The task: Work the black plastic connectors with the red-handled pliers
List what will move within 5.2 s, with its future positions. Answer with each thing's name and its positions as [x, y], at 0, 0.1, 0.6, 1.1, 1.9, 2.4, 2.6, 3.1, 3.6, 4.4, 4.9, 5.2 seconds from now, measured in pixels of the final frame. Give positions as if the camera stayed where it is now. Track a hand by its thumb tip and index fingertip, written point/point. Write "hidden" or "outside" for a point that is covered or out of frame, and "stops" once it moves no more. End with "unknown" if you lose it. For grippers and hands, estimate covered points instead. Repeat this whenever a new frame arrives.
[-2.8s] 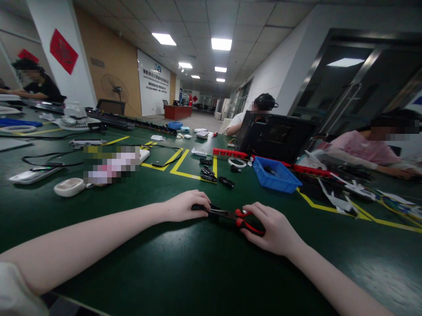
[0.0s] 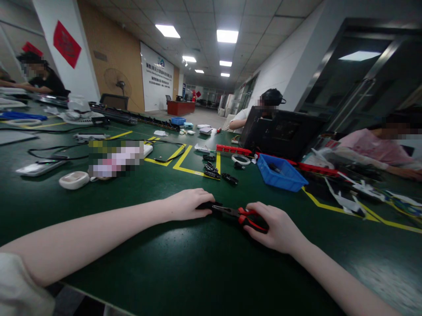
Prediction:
red-handled long-nose pliers: [241, 216] [240, 216] [239, 216] [239, 216] [240, 214] [241, 214] [242, 215] [242, 215] [244, 214] [248, 207] [244, 213] [243, 215]
left hand: [210, 212]/[215, 206] [210, 212]/[215, 206] [210, 213]/[213, 209] [211, 213]/[212, 211] [210, 214]/[213, 209] [211, 214]/[213, 209] [211, 214]/[212, 210] [211, 214]/[212, 211] [211, 213]/[210, 211] [209, 212]/[211, 212] [209, 210]/[209, 210] [211, 203]/[211, 205]
right hand: [247, 226]/[245, 212] [247, 226]/[245, 212] [245, 225]/[242, 211] [245, 225]/[243, 210] [245, 224]/[244, 209] [247, 224]/[244, 210] [248, 224]/[245, 210] [248, 225]/[246, 211] [249, 223]/[248, 209] [252, 215]/[248, 209] [247, 223]/[247, 206] [247, 225]/[246, 206]

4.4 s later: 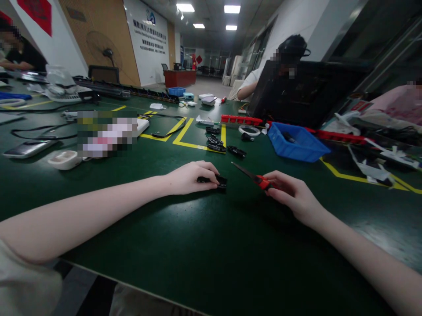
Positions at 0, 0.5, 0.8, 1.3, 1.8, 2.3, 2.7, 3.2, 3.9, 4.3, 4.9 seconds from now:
red-handled long-nose pliers: [260, 181] [255, 186] [253, 189] [252, 189] [253, 187] [257, 184] [257, 188] [260, 195] [264, 198] [260, 197] [256, 201]
black plastic connector: [214, 181] [216, 182] [214, 180] [214, 180] [211, 177] [213, 177] [213, 180] [214, 190] [213, 192] [215, 188] [215, 186]
left hand: [215, 187]/[217, 187] [214, 185]/[215, 186] [217, 178]/[216, 180] [217, 180]/[218, 182] [215, 181]/[221, 178] [214, 183]/[219, 180] [213, 188]/[219, 179] [212, 198]/[221, 185] [212, 198]/[218, 188] [215, 193]/[222, 185] [216, 192]/[220, 190]
right hand: [265, 189]/[259, 183] [258, 197]/[259, 180] [258, 200]/[257, 180] [257, 201]/[256, 182] [257, 198]/[255, 183] [261, 194]/[261, 181] [262, 197]/[260, 183] [265, 204]/[260, 188] [267, 204]/[263, 189] [267, 205]/[261, 186] [265, 209]/[257, 188]

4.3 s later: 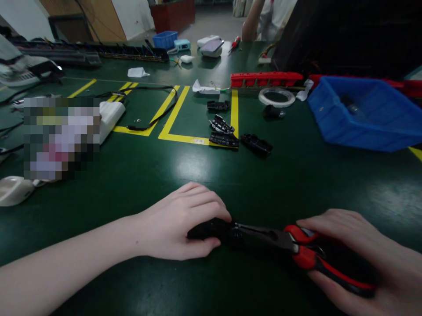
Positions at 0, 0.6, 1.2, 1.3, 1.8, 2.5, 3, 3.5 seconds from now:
red-handled long-nose pliers: [298, 247] [288, 248] [288, 247] [288, 247] [285, 250] [284, 237] [285, 237] [284, 233]
black plastic connector: [217, 231] [218, 224] [217, 226] [217, 226] [217, 227] [216, 219] [224, 225] [230, 217]
left hand: [217, 241]/[229, 226] [218, 239]/[226, 231] [220, 242]/[225, 233] [219, 242]/[225, 233] [218, 242]/[225, 235] [216, 237]/[224, 227] [214, 235]/[230, 223] [214, 228]/[234, 217]
right hand: [309, 262]/[300, 227] [303, 262]/[291, 228] [302, 261]/[292, 231] [302, 263]/[292, 231] [302, 266]/[287, 233] [297, 258]/[279, 222] [297, 258]/[282, 228] [293, 248]/[283, 220]

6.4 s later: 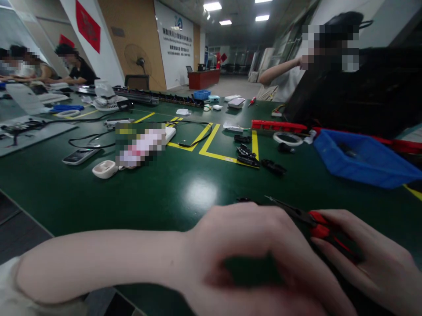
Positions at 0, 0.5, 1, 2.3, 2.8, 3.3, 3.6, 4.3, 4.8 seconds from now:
red-handled long-nose pliers: [315, 224] [310, 226] [319, 230] [301, 223] [296, 223] [297, 224] [298, 225] [309, 229] [308, 232]
black plastic connector: [248, 201] [248, 201] [248, 201] [248, 201] [248, 201] [248, 201] [253, 208] [255, 211] [255, 213]
right hand: [316, 238]/[312, 217] [309, 241]/[307, 216] [315, 243]/[311, 216] [304, 236]/[298, 216] [300, 237]/[296, 218] [301, 238]/[297, 219] [303, 239]/[298, 220] [312, 243]/[304, 221] [313, 245]/[304, 222]

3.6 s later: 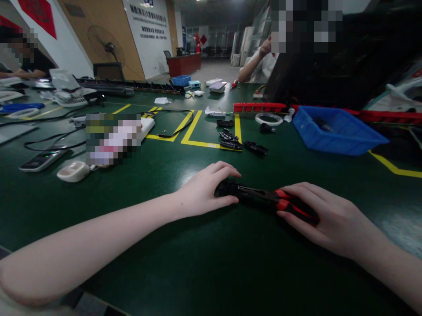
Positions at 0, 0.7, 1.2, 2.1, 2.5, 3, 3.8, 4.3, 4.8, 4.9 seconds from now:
red-handled long-nose pliers: [279, 199] [288, 202] [287, 205] [278, 206] stops
black plastic connector: [231, 190] [233, 191] [233, 193] [233, 196] [234, 196] [234, 196] [236, 193] stops
left hand: [236, 199]/[242, 181] [236, 201]/[242, 193] [236, 204]/[241, 197] [238, 203]/[239, 202] [237, 202]/[238, 201] [237, 207]/[241, 202] [235, 199]/[239, 199] [236, 196]/[237, 196] stops
right hand: [284, 212]/[278, 194] [292, 214]/[283, 195] [292, 216]/[283, 196] [282, 218]/[277, 198] stops

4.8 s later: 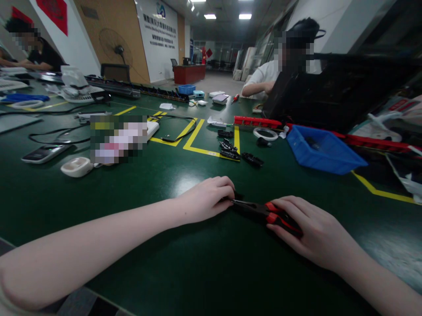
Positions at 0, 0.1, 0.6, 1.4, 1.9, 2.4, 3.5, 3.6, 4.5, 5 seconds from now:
black plastic connector: [235, 198] [235, 199] [228, 198] stops

